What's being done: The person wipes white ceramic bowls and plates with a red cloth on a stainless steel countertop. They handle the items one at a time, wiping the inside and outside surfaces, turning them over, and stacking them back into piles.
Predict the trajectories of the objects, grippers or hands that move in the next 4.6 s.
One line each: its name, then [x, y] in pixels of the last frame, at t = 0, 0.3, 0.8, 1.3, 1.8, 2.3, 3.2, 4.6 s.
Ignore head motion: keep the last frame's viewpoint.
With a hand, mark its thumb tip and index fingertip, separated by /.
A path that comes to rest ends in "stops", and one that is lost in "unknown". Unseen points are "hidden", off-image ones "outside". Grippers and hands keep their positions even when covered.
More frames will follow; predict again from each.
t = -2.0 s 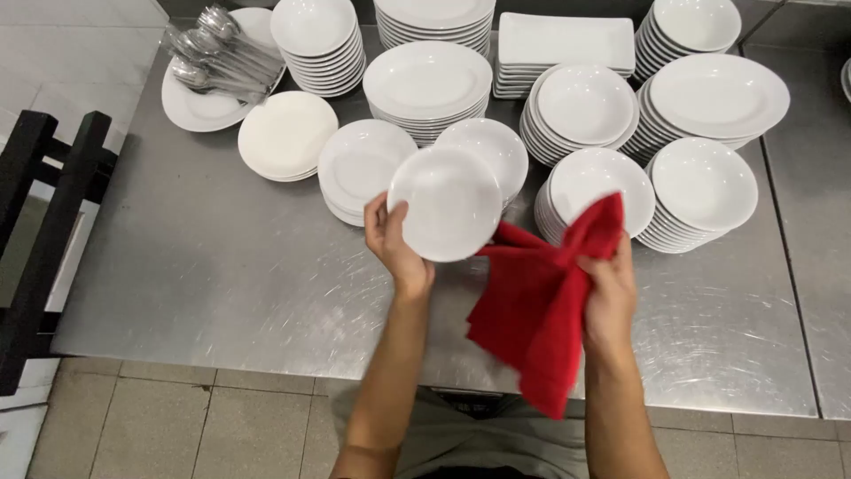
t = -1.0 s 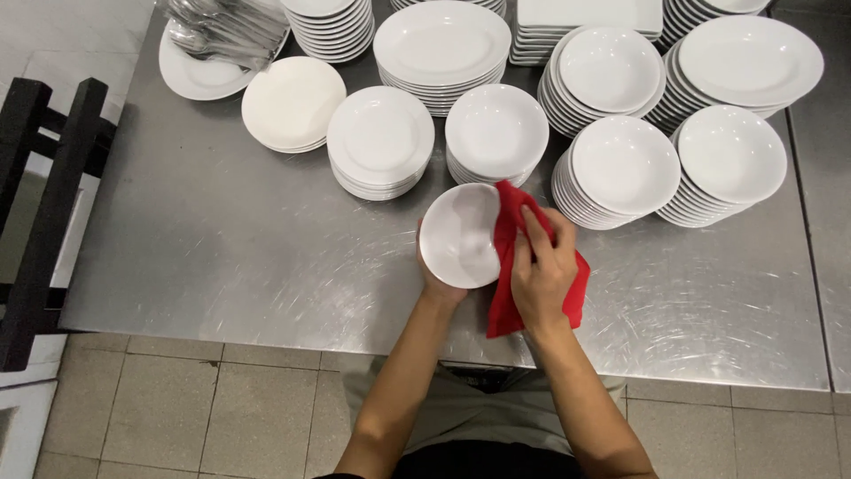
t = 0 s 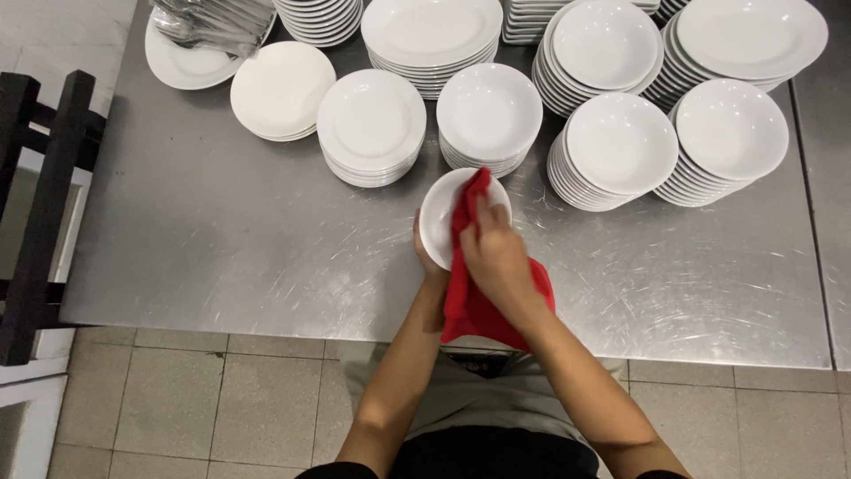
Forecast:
red cloth: [485, 279] [523, 299] [550, 255] [485, 272] [555, 285] [554, 255] [559, 271] [510, 290]
white ceramic bowl: [463, 220] [453, 222] [455, 221] [453, 221] [453, 226] [446, 225] [445, 226] [466, 225]
left hand: [417, 209]/[440, 197] [408, 210]/[431, 199] [405, 212]/[440, 194] [405, 214]/[433, 200] [405, 215]/[442, 199] [401, 218]/[435, 200] [394, 220]/[431, 199] [422, 200]/[437, 188]
right hand: [470, 230]/[477, 199] [454, 271]/[439, 255] [482, 225]/[469, 198] [482, 220]/[486, 187] [477, 273]/[464, 263] [487, 230]/[478, 199] [484, 270]/[469, 260] [498, 222]/[493, 234]

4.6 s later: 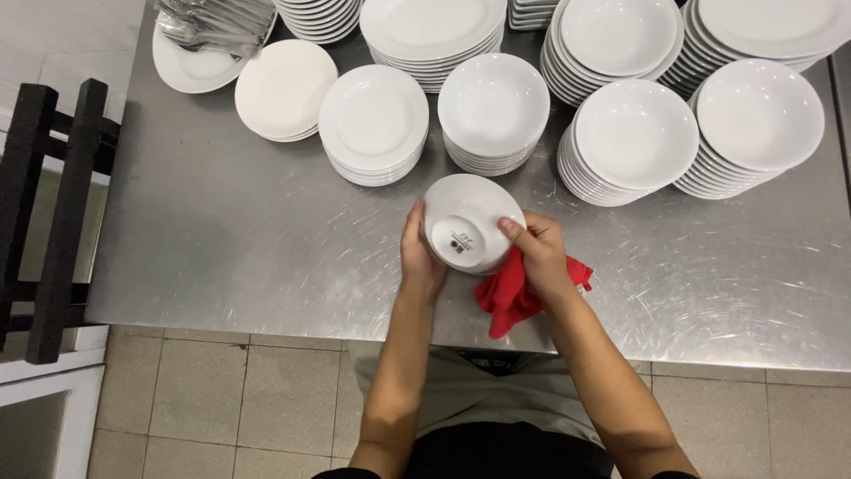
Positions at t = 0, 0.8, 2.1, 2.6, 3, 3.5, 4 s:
red cloth: [519, 290] [550, 245] [558, 259] [551, 267] [537, 266] [547, 265] [545, 268]
left hand: [426, 198]/[442, 185] [421, 221]/[451, 199] [444, 221]/[466, 213] [434, 222]/[458, 214] [431, 219]/[464, 209] [423, 218]/[466, 205] [439, 218]/[466, 210]
right hand: [505, 220]/[501, 231] [568, 195]/[567, 189] [478, 224]/[471, 207] [460, 266]/[455, 252] [469, 205]/[464, 194] [460, 267]/[455, 253] [465, 221]/[460, 204]

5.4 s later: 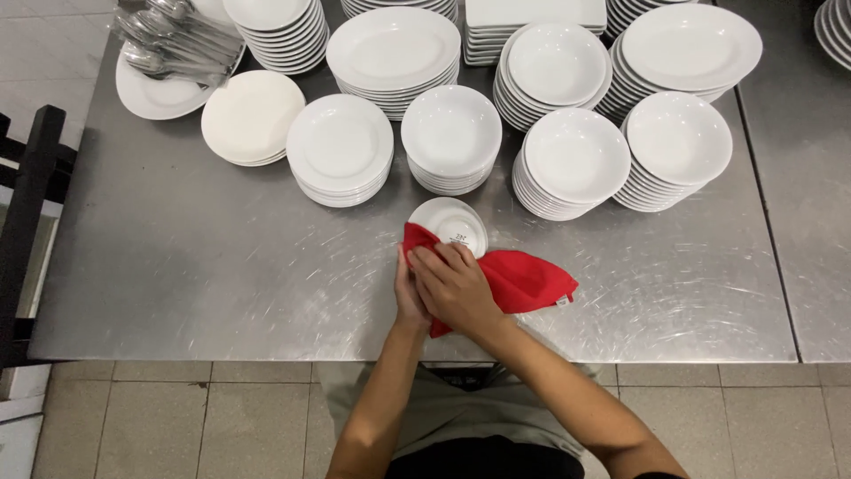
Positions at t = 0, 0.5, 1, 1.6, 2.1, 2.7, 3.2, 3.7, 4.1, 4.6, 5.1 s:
red cloth: [505, 279] [502, 289] [514, 282] [525, 280] [524, 284] [524, 287] [527, 290] [522, 286] [510, 284] [464, 291] [495, 336]
white ceramic bowl: [445, 239] [437, 243] [433, 237] [439, 242] [434, 241] [432, 241] [434, 242] [437, 242] [437, 238] [436, 256] [478, 252]
left hand: [398, 244]/[435, 233] [392, 238]/[431, 219] [388, 237]/[425, 217] [399, 240]/[434, 221] [393, 239]/[428, 222] [390, 240]/[424, 222] [390, 240]/[423, 223] [394, 239]/[427, 219] [394, 242]/[433, 227] [419, 254]/[441, 279] [476, 288]/[483, 285]
right hand: [417, 271]/[410, 259] [467, 228]/[463, 215] [440, 256]/[432, 239] [453, 247]/[441, 236] [453, 262]/[441, 254] [453, 262]/[443, 254] [459, 264]/[450, 256] [481, 232]/[478, 217] [436, 292]/[423, 277] [460, 222]/[452, 205] [503, 273]/[488, 275]

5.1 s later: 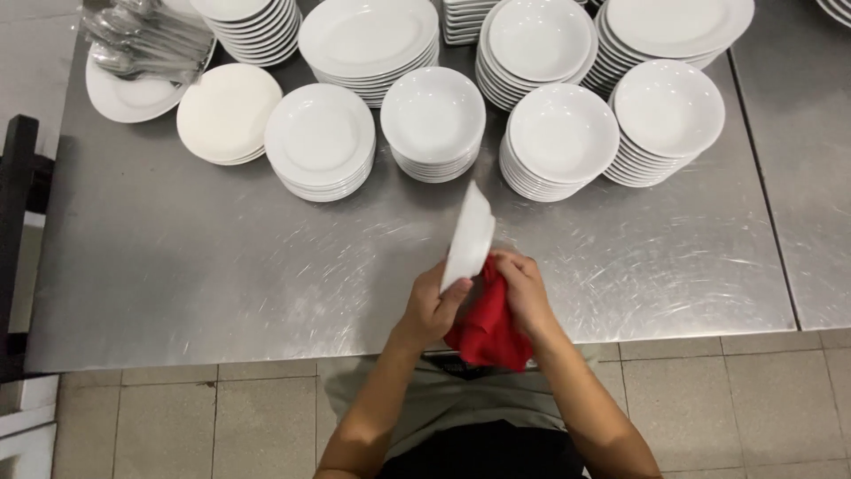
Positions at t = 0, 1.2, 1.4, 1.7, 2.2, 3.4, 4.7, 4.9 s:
red cloth: [489, 323] [661, 310] [669, 312] [686, 305] [570, 248] [461, 242] [401, 127] [401, 153]
white ceramic bowl: [468, 239] [591, 236] [608, 232] [628, 236] [635, 240] stops
white ceramic bowl: [432, 116] [432, 116] [432, 116] [432, 116] [432, 116] [426, 143] [393, 84] [387, 79]
left hand: [466, 278]/[473, 274] [595, 281]/[609, 271] [617, 283]/[627, 265] [627, 272]/[607, 209] [423, 180]/[418, 175] [358, 157]/[367, 143] [332, 79]/[378, 45] [316, 73]/[367, 48]
right hand: [495, 260]/[480, 263] [638, 239]/[642, 240] [656, 242]/[657, 238] [676, 241]/[673, 238] [569, 205]/[577, 174] [462, 185]/[487, 138] [400, 111]/[392, 54] [410, 129]/[395, 98]

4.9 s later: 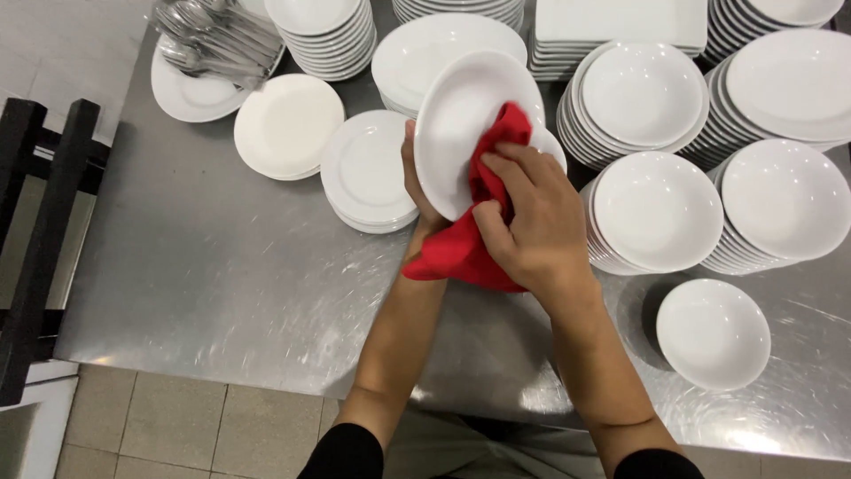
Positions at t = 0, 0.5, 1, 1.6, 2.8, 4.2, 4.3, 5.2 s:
red cloth: [479, 220] [491, 244] [515, 213] [515, 214] [529, 226] [511, 267] [530, 275] [545, 188]
white ceramic bowl: [476, 136] [503, 142] [516, 148] [514, 156] [477, 143] [497, 150] [518, 156] [523, 127]
left hand: [399, 119]/[461, 102] [455, 102]/[505, 96] [465, 102]/[518, 124] [461, 109]/[524, 100] [428, 113]/[492, 83] [442, 154]/[438, 73] [424, 118]/[435, 75] [509, 148]/[521, 166]
right hand: [494, 197]/[482, 159] [496, 192]/[482, 133] [531, 171]/[526, 107] [530, 175]/[502, 125] [543, 187]/[502, 147] [502, 217]/[508, 198] [559, 189]/[565, 181] [533, 171]/[586, 72]

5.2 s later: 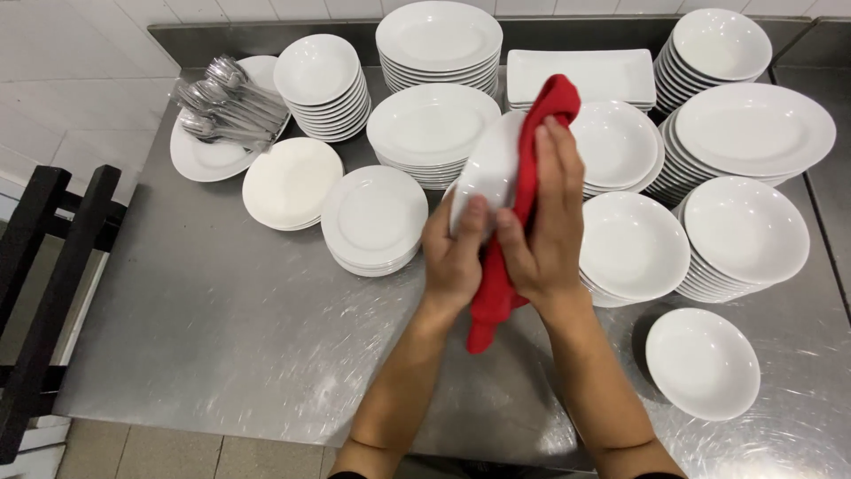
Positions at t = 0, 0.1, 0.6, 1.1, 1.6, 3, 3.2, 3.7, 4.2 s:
red cloth: [516, 226] [521, 233] [498, 247] [508, 268] [481, 260] [514, 267] [516, 284] [478, 284] [502, 260]
white ceramic bowl: [495, 176] [505, 183] [490, 203] [467, 196] [453, 190] [487, 204] [459, 192] [448, 180] [446, 187]
left hand: [482, 194]/[495, 209] [492, 209]/[505, 232] [472, 208]/[487, 240] [443, 224]/[457, 241] [425, 191]/[451, 199] [468, 208]/[478, 244] [398, 188]/[426, 172] [393, 174]/[430, 176] [393, 202]/[433, 188]
right hand: [503, 212]/[541, 130] [532, 206]/[564, 131] [480, 258]/[490, 197] [540, 219]/[545, 147] [502, 239]/[507, 180] [533, 178]/[520, 143] [547, 210]/[541, 164] [443, 251]/[433, 220] [513, 146]/[489, 126]

